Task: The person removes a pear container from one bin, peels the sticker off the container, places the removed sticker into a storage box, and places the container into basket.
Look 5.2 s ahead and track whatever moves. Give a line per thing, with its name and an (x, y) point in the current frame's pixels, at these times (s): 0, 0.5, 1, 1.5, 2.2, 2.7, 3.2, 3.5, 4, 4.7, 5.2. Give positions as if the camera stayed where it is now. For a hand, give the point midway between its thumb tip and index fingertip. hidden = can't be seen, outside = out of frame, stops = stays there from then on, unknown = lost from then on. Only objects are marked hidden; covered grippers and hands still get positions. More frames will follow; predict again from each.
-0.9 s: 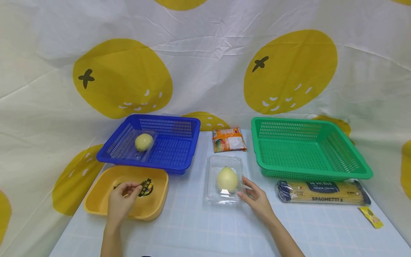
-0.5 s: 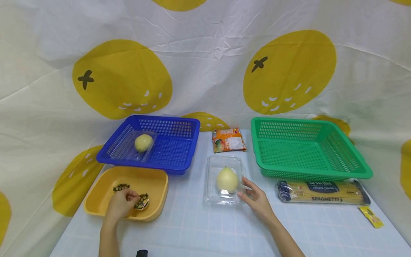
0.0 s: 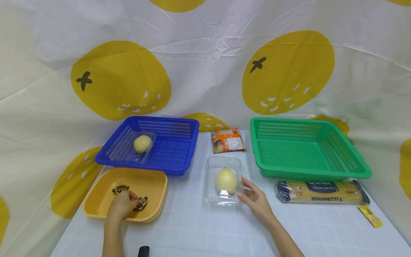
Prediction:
clear plastic container with a pear: (224, 181) (224, 181) (224, 181) (224, 181) (224, 181) (225, 181) (223, 176) (217, 168) (203, 153) (183, 136) (175, 135)
left hand: (134, 204) (134, 201) (139, 186) (184, 181) (209, 180) (210, 181) (207, 176) (200, 169) (185, 153) (164, 132) (157, 131)
right hand: (240, 189) (240, 189) (240, 189) (240, 189) (240, 189) (240, 189) (238, 184) (233, 176) (219, 159) (196, 139) (186, 137)

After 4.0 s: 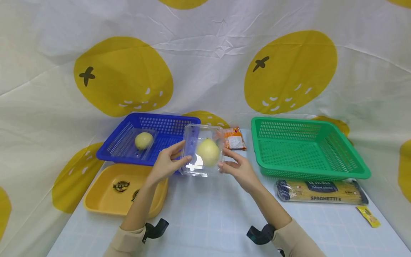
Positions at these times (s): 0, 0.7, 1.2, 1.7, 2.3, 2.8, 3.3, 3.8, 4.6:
clear plastic container with a pear: (204, 151) (184, 133) (177, 133) (174, 137) (172, 138) (172, 136) (172, 138) (172, 141) (174, 144)
left hand: (186, 150) (166, 129) (159, 129) (156, 135) (154, 137) (154, 136) (155, 138) (156, 141) (158, 141)
right hand: (220, 157) (197, 137) (188, 135) (184, 140) (179, 140) (175, 138) (172, 140) stops

